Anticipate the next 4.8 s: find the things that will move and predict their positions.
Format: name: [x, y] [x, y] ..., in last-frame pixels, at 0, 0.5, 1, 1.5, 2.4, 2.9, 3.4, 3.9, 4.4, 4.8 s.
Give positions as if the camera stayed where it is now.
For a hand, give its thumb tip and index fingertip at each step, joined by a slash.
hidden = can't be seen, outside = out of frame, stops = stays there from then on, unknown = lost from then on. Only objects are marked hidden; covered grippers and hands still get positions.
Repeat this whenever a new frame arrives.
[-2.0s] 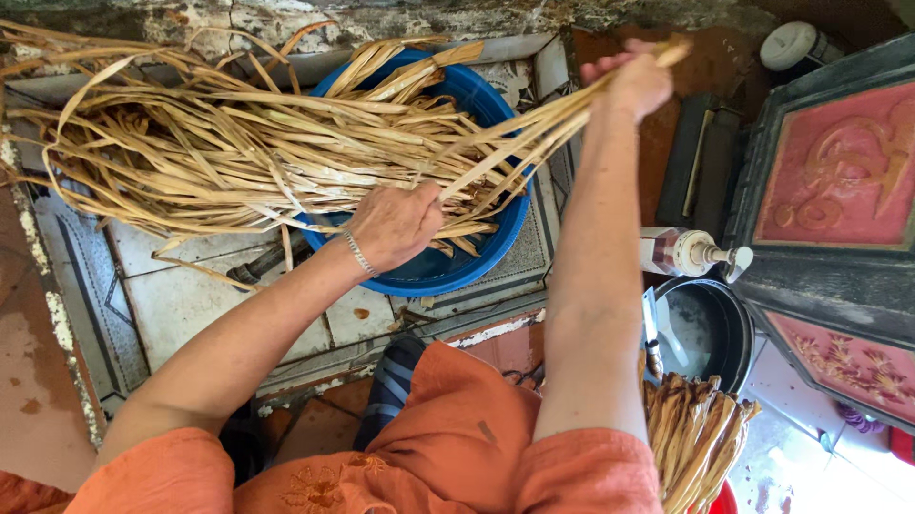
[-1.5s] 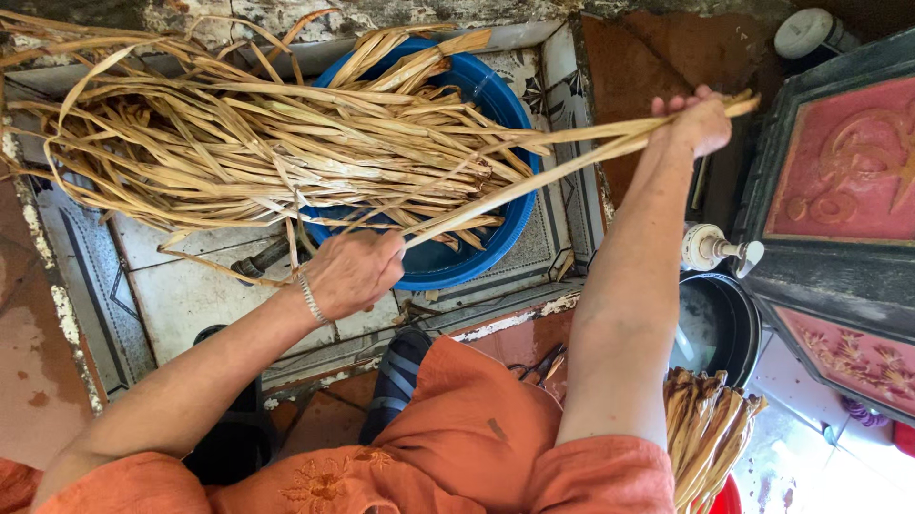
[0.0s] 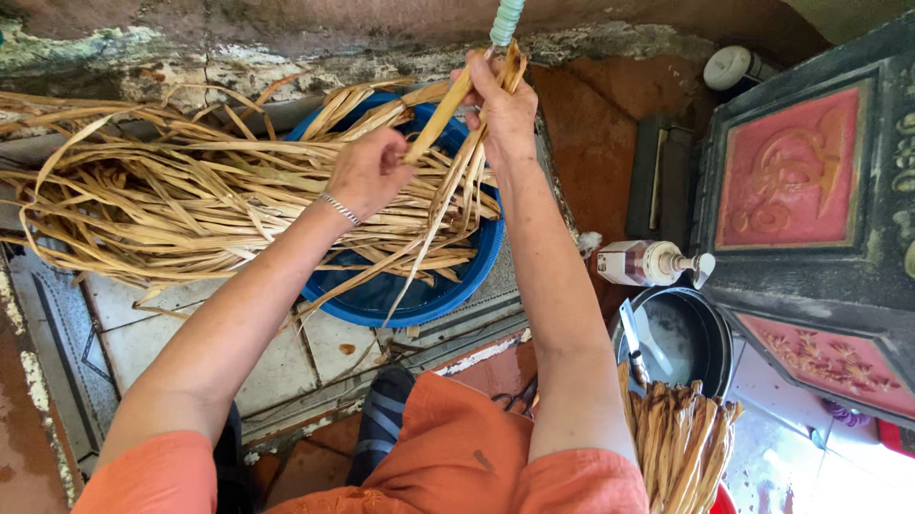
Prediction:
bunch of long dried plant stalks: [469, 154] [460, 148] [474, 133] [526, 163] [550, 189] [472, 197] [497, 197] [472, 147] [461, 139] [450, 137]
left hand: [412, 161]/[402, 148] [466, 77]/[466, 105] [456, 140]/[451, 152] [441, 218]/[430, 215] [315, 301]/[314, 295] [390, 186]/[399, 161] [354, 130]/[347, 135] [388, 171]/[386, 178] [403, 151]/[404, 155] [449, 91]/[448, 101]
right hand: [476, 59]/[469, 64] [476, 60]/[459, 63] [507, 46]/[491, 56] [615, 92]/[602, 87] [677, 114]/[666, 114] [494, 139]/[485, 142] [492, 123]/[483, 135] [500, 70]/[490, 59] [486, 63]/[481, 61] [452, 75]/[456, 61]

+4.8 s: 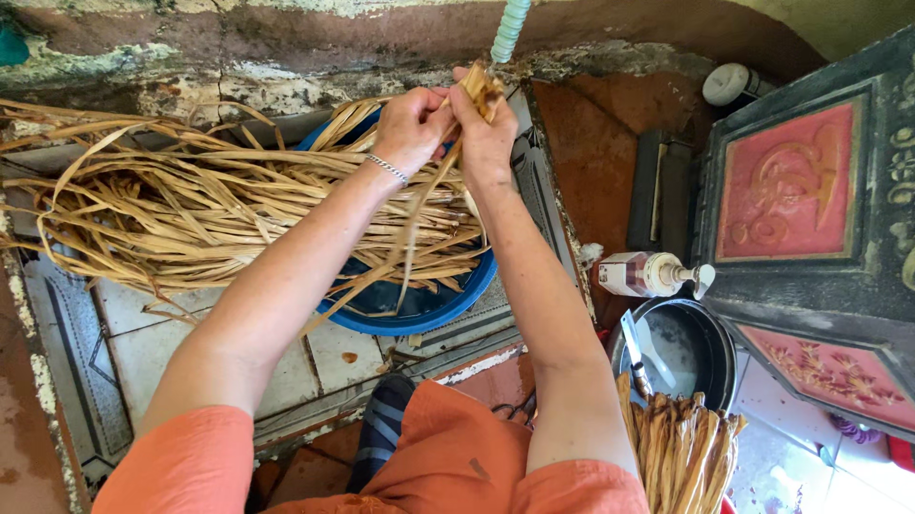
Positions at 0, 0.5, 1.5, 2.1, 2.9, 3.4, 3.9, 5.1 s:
bunch of long dried plant stalks: [452, 150] [463, 147] [522, 189] [457, 172] [433, 185] [447, 183] [441, 192] [476, 185]
left hand: [451, 106]/[450, 115] [463, 118]/[464, 137] [415, 202]/[414, 195] [380, 162]/[393, 144] [379, 146]/[374, 144] [397, 171]/[393, 172] [427, 203]/[430, 165] [426, 203]/[431, 211]
right hand: [454, 91]/[458, 77] [487, 75]/[466, 78] [561, 108]/[548, 108] [460, 191]/[452, 127] [434, 191]/[420, 163] [441, 189]/[436, 179] [442, 195]/[439, 178] [509, 116]/[496, 115]

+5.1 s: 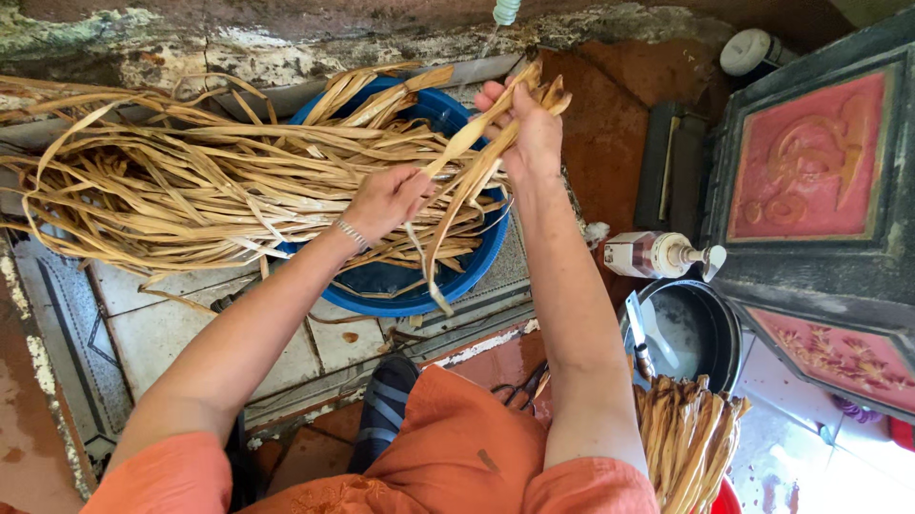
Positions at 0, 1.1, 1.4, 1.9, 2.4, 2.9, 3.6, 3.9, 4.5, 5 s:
bunch of long dried plant stalks: [479, 160] [564, 189] [562, 201] [525, 183] [478, 165] [478, 156] [548, 192] [562, 201] [581, 191] [498, 177]
left hand: [426, 179]/[431, 187] [441, 287]/[429, 284] [372, 303]/[361, 301] [390, 202]/[396, 185] [436, 141]/[434, 141] [459, 129]/[451, 148] [385, 280]/[375, 281] [338, 295]/[332, 291] [367, 202]/[370, 180] [382, 133]/[384, 128]
right hand: [515, 85]/[500, 84] [672, 126]/[670, 117] [699, 134]/[691, 131] [583, 99]/[572, 100] [472, 96]/[464, 96] [521, 63]/[510, 73] [699, 138]/[687, 141] [742, 149]/[725, 149] [711, 81]/[696, 92] [471, 109]/[465, 123]

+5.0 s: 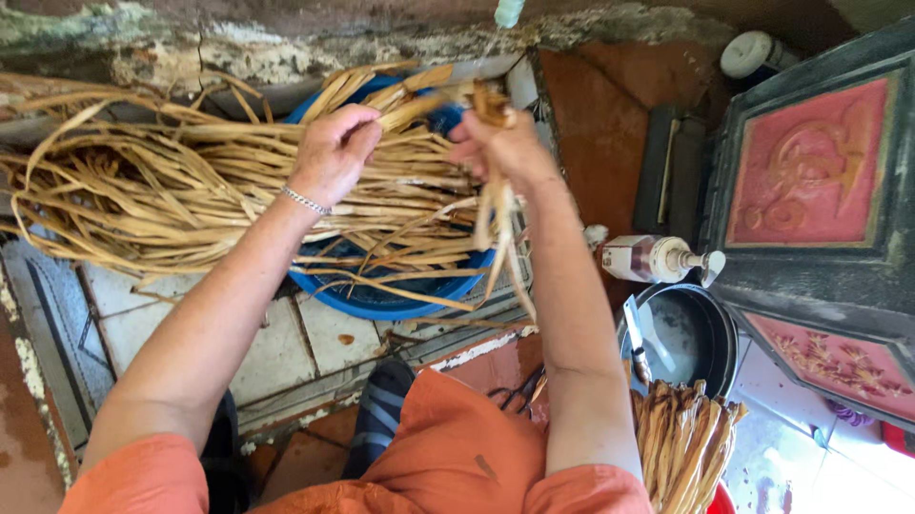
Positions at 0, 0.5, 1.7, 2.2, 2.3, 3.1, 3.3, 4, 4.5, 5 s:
bunch of long dried plant stalks: [496, 178] [481, 133] [520, 135] [547, 181] [552, 192] [539, 185] [544, 191] [472, 149] [472, 135] [494, 121]
left hand: [379, 133]/[381, 128] [403, 150]/[407, 150] [453, 176]/[450, 190] [382, 261]/[377, 256] [369, 277]/[364, 271] [369, 196]/[366, 183] [378, 185]/[368, 189] [414, 170]/[419, 156] [478, 61]/[478, 83] [472, 125]/[464, 156]
right hand: [470, 110]/[463, 123] [504, 58]/[495, 43] [618, 62]/[603, 63] [705, 128]/[695, 127] [715, 140]/[703, 137] [632, 94]/[612, 101] [576, 97]/[582, 104] [477, 68]/[477, 65] [488, 46]/[476, 44] [556, 40]/[548, 43]

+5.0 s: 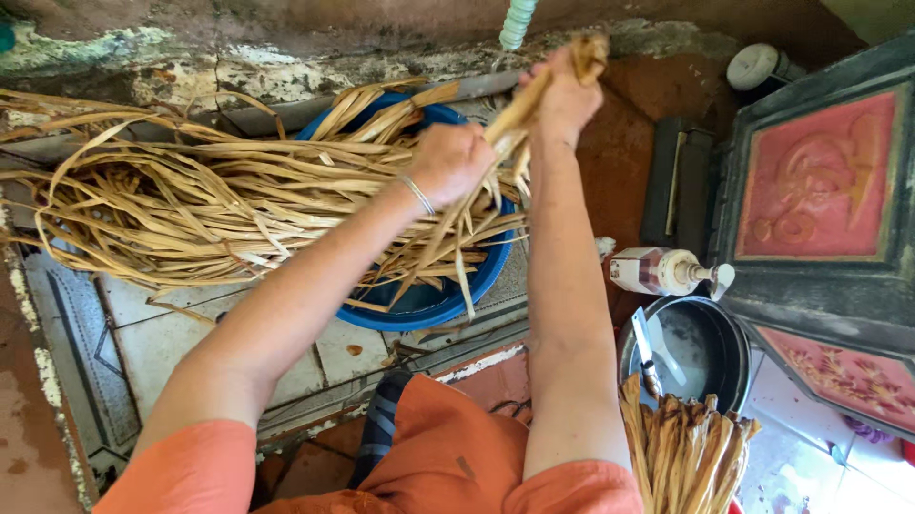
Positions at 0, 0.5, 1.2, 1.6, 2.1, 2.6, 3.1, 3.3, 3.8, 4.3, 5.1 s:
bunch of long dried plant stalks: [500, 136] [553, 173] [578, 216] [587, 206] [518, 205] [508, 209] [485, 174] [476, 160] [494, 138] [549, 173] [582, 219]
left hand: [479, 140]/[470, 170] [461, 228]/[453, 239] [383, 326]/[372, 325] [340, 306]/[345, 297] [395, 200]/[398, 183] [393, 196]/[397, 180] [423, 153]/[420, 152] [447, 132]/[446, 128] [489, 109]/[486, 134] [444, 236]/[445, 235] [363, 305]/[359, 297]
right hand: [561, 56]/[553, 60] [649, 106]/[635, 103] [746, 175]/[740, 176] [759, 148]/[741, 150] [558, 128]/[569, 130] [526, 126]/[516, 138] [492, 89]/[481, 97] [481, 74]/[477, 68] [545, 53]/[537, 56] [656, 95]/[644, 99] [756, 159]/[744, 161]

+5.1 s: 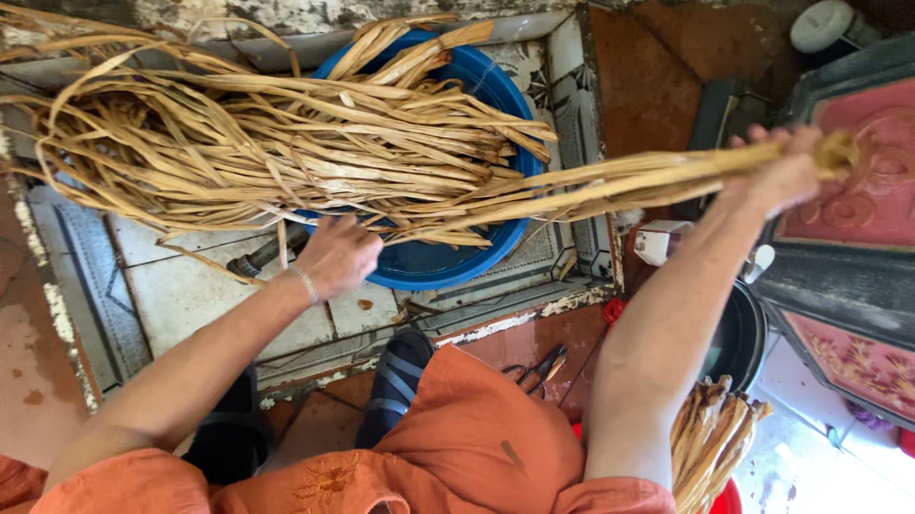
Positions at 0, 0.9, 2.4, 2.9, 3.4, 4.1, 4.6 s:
bunch of long dried plant stalks: [615, 183] [529, 171] [514, 119] [513, 113] [541, 102] [535, 102] [517, 105]
left hand: [376, 261]/[373, 251] [399, 112]/[397, 110] [527, 38]/[516, 65] [511, 58]/[500, 66] [451, 43]/[450, 32] [463, 61]/[451, 51] [447, 31]/[451, 23]
right hand: [816, 127]/[801, 129] [540, 86]/[534, 90] [557, 12]/[551, 20] [547, 16]/[562, 14] [526, 61]/[534, 13] [517, 77]/[513, 74] [492, 93]/[494, 88]

